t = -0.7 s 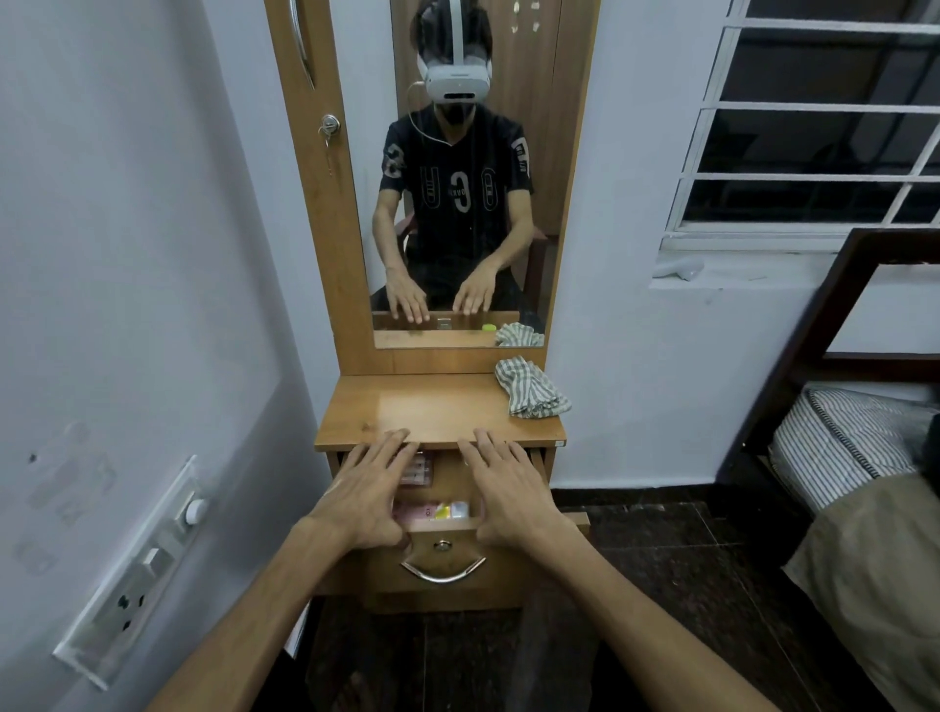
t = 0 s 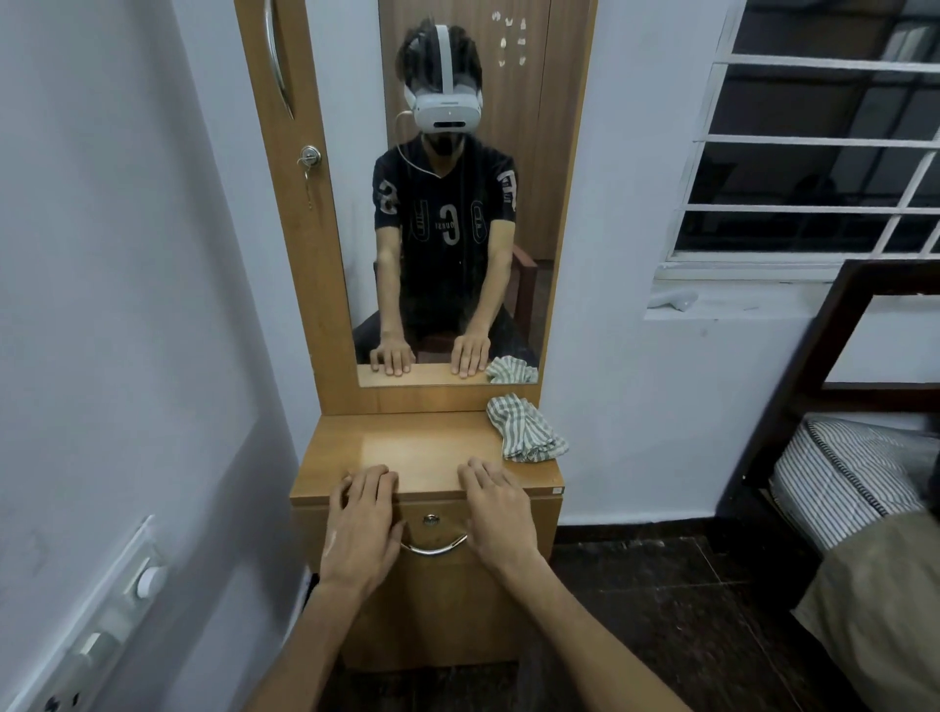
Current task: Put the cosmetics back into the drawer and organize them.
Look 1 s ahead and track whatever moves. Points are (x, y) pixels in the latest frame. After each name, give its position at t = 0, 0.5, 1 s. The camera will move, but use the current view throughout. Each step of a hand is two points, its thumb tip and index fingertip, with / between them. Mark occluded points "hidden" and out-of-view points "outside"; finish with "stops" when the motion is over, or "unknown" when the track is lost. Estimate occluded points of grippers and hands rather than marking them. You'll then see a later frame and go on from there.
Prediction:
left hand: (398, 533)/(392, 487) (398, 519)/(391, 487) (416, 539)/(389, 485)

